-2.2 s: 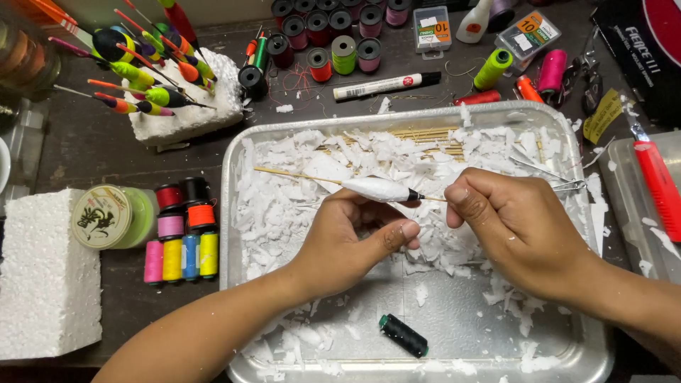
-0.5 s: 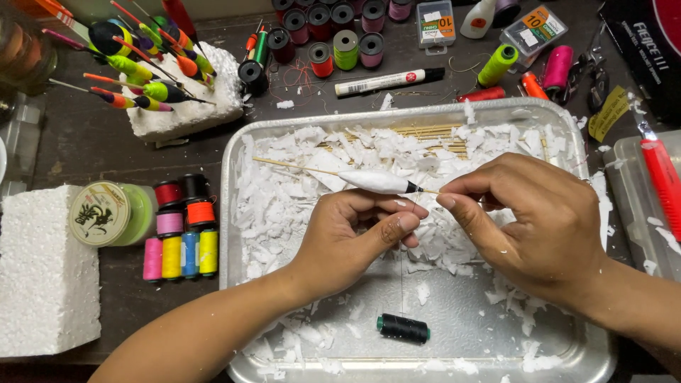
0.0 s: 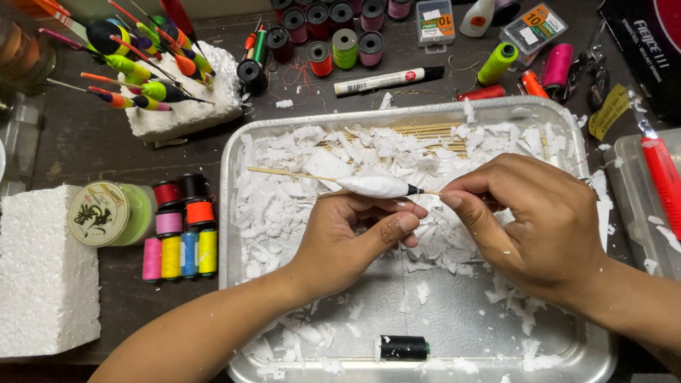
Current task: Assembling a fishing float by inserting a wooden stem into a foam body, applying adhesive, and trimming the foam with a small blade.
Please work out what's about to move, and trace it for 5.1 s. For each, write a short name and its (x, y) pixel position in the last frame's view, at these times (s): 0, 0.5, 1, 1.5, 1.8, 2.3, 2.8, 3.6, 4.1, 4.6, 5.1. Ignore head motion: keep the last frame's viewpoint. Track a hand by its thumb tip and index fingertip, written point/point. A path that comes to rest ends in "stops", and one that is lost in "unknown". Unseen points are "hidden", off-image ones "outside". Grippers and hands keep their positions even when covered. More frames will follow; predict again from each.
black thread spool with green core: (404, 348) (404, 352) (406, 349) (406, 349) (407, 349) (410, 348) (411, 347) (415, 345) (400, 342) (393, 340) (394, 339)
left hand: (411, 219)/(419, 213) (413, 222)/(420, 218) (413, 227)/(418, 220) (415, 228)/(419, 223) (416, 227)/(420, 224) (419, 231)/(424, 226) (418, 227)/(421, 224) (417, 229)/(419, 226) (418, 230)/(422, 227) stops
right hand: (448, 193)/(454, 198) (454, 193)/(458, 198) (461, 192)/(460, 207) (463, 191)/(464, 214) (460, 193)/(456, 191) (465, 192)/(467, 205) (461, 192)/(456, 197) (458, 195)/(465, 202) (462, 192)/(464, 204) (462, 190)/(467, 215) (459, 191)/(460, 189)

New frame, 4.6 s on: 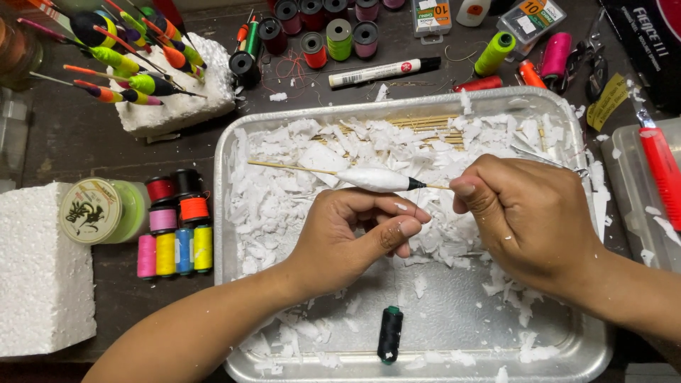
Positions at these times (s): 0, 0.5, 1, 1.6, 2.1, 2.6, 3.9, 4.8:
white foam float on wooden stem: (375, 179) (373, 176) (374, 183) (378, 190) (371, 198) (376, 183) (377, 182) (376, 189)
black thread spool with green core: (389, 334) (390, 333) (390, 333) (390, 333) (390, 333) (390, 333) (403, 335) (415, 334)
right hand: (459, 182)/(464, 207) (456, 183)/(456, 181) (462, 182)/(461, 197) (465, 180)/(460, 187) (481, 196)/(451, 190) (461, 189)/(459, 187) (462, 185)/(464, 195) (453, 195)/(453, 206)

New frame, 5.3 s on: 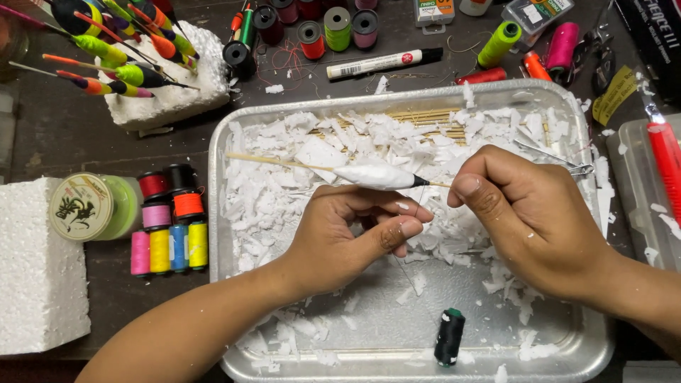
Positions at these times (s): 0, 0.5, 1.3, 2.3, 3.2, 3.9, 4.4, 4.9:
white foam float on wooden stem: (376, 176) (376, 176) (375, 182) (374, 183) (370, 204) (351, 177) (362, 180) (363, 183)
black thread spool with green core: (449, 336) (450, 337) (447, 334) (443, 324) (442, 322) (436, 333) stops
left hand: (416, 225)/(421, 219) (417, 228)/(425, 219) (414, 225)/(422, 221) (415, 224)/(420, 218) (416, 224)/(425, 195) (403, 201)/(411, 191) (406, 210)/(408, 195) (410, 214)/(416, 204)
right hand: (462, 181)/(457, 206) (460, 180)/(457, 209) (461, 178)/(464, 224) (460, 174)/(460, 221) (441, 196)/(472, 248) (445, 208)/(444, 198) (458, 176)/(464, 174) (465, 181)/(466, 185)

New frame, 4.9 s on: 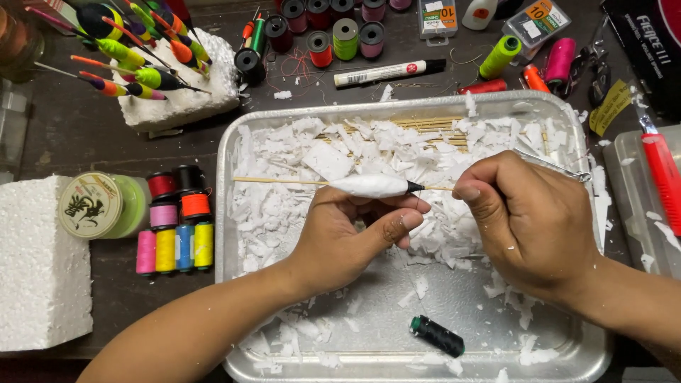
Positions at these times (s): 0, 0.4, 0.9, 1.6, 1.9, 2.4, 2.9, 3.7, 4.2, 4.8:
white foam float on wooden stem: (369, 186) (368, 193) (371, 199) (374, 199) (363, 191) (367, 184) (370, 177) (369, 186) (370, 200) (360, 178)
left hand: (415, 217)/(420, 208) (418, 217)/(422, 208) (418, 218)/(420, 208) (418, 219)/(425, 205) (413, 208)/(416, 193) (413, 207)/(416, 195) (413, 210)/(414, 200) (415, 214)/(417, 201) (420, 226)/(427, 215) (409, 209)/(413, 192)
right hand: (468, 186)/(469, 190) (469, 187)/(463, 201) (456, 187)/(458, 227) (445, 191)/(431, 236) (439, 200)/(431, 217) (442, 195)/(436, 227) (446, 190)/(438, 222) (445, 197)/(453, 250) (437, 212)/(464, 260) (449, 197)/(452, 194)

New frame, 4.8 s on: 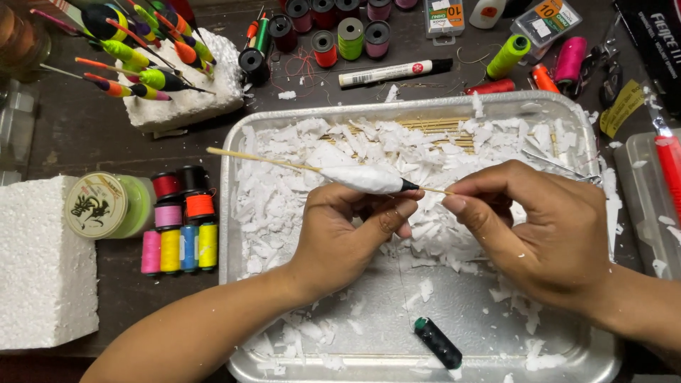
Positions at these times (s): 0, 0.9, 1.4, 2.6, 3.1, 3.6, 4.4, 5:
white foam float on wooden stem: (363, 179) (361, 189) (361, 190) (363, 199) (378, 225) (359, 192) (361, 189) (362, 184)
left hand: (412, 211)/(417, 193) (413, 213)/(417, 201) (414, 213)/(418, 199) (416, 227)/(421, 214) (416, 236)/(427, 229) (408, 219)/(404, 211) (410, 215)/(414, 202) (409, 217)/(410, 201)
right hand: (454, 198)/(457, 195) (459, 192)/(457, 192) (465, 193)/(458, 204) (448, 203)/(475, 262) (439, 225)/(454, 258) (431, 238)/(427, 224) (454, 196)/(458, 191) (453, 193)/(461, 188)

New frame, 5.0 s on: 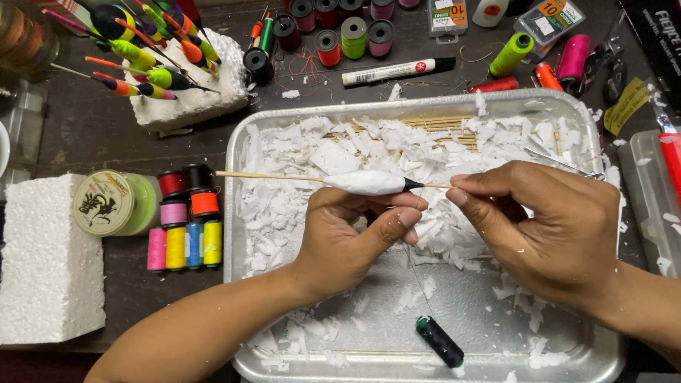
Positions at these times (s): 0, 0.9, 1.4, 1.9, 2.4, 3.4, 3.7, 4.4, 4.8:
right hand: (456, 192)/(464, 186) (459, 199)/(457, 199) (465, 201)/(456, 211) (455, 201)/(458, 246) (449, 205)/(462, 257) (448, 204)/(450, 202) (451, 198)/(460, 199) (452, 196)/(458, 194) (457, 198)/(458, 193)

